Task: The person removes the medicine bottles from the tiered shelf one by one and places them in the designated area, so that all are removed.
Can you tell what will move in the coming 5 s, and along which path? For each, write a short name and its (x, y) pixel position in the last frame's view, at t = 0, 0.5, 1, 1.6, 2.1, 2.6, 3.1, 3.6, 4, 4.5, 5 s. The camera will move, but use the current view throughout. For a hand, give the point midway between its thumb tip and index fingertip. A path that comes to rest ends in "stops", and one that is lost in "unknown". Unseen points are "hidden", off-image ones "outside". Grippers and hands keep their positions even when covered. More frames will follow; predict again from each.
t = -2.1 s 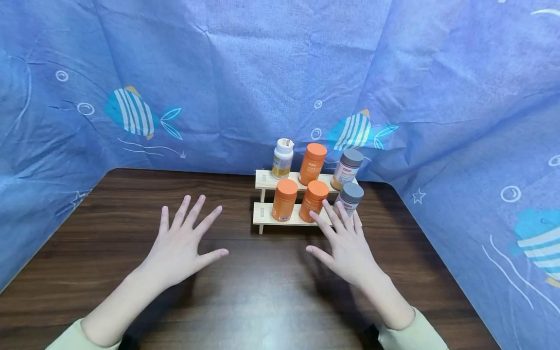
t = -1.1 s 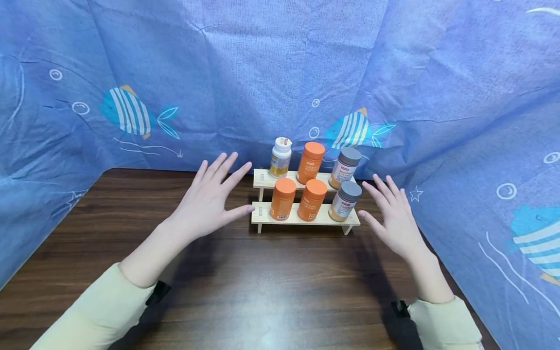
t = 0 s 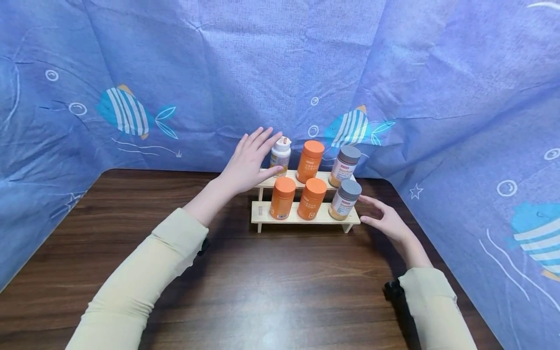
small white bottle with yellow label: (280, 156) (280, 156) (280, 156) (280, 159) (277, 158) (260, 157) (239, 162) (225, 173) (220, 179) (223, 182) (227, 181)
right hand: (362, 208) (357, 212) (357, 214) stops

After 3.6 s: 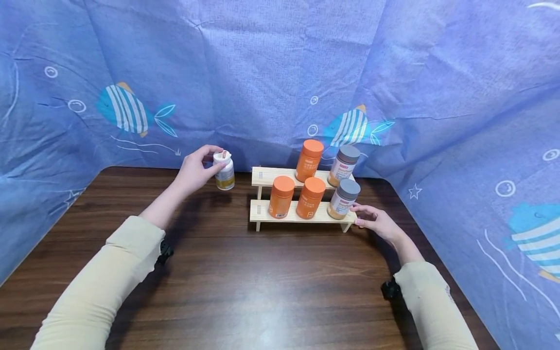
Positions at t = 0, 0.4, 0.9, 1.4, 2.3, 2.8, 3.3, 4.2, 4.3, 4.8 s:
left hand: (222, 157) (217, 164) (221, 167) (224, 167) (227, 160) (236, 154) (251, 148) unknown

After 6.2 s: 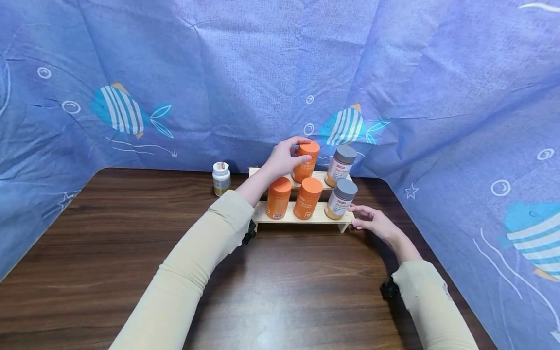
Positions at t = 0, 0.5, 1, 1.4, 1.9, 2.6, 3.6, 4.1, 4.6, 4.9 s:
orange bottle: (306, 161) (302, 156) (299, 152) (290, 145) (275, 139) (239, 129) (196, 146) (192, 160) (194, 172) (195, 178)
left hand: (311, 148) (307, 140) (305, 134) (296, 127) (279, 120) (238, 109) (189, 129) (186, 146) (189, 160) (190, 166)

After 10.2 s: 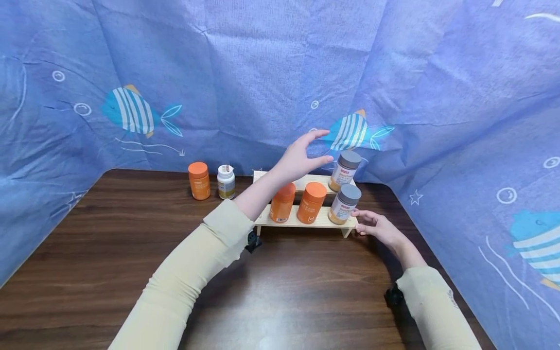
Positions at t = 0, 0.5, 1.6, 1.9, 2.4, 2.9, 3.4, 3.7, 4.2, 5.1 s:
gray-capped bottle with white and orange label: (345, 171) (345, 171) (345, 171) (345, 172) (344, 171) (342, 170) (337, 166) (332, 161) (321, 155) (295, 150)
left hand: (332, 143) (339, 150) (352, 160) (352, 158) (350, 158) (348, 157) (344, 153) (336, 147) (324, 140) (296, 133)

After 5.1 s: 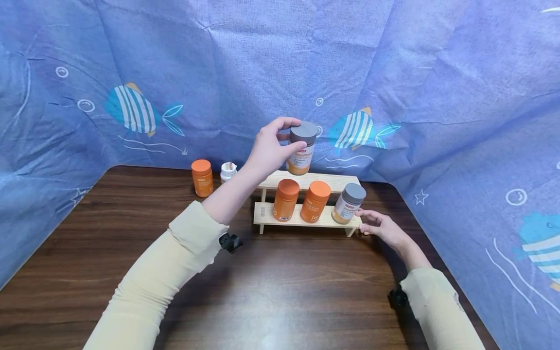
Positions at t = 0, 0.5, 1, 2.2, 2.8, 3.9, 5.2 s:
gray-capped bottle with white and orange label: (301, 149) (277, 147) (250, 147) (181, 155) (166, 165) (171, 177) (173, 177)
left hand: (303, 132) (278, 130) (248, 131) (175, 140) (159, 152) (162, 164) (166, 156)

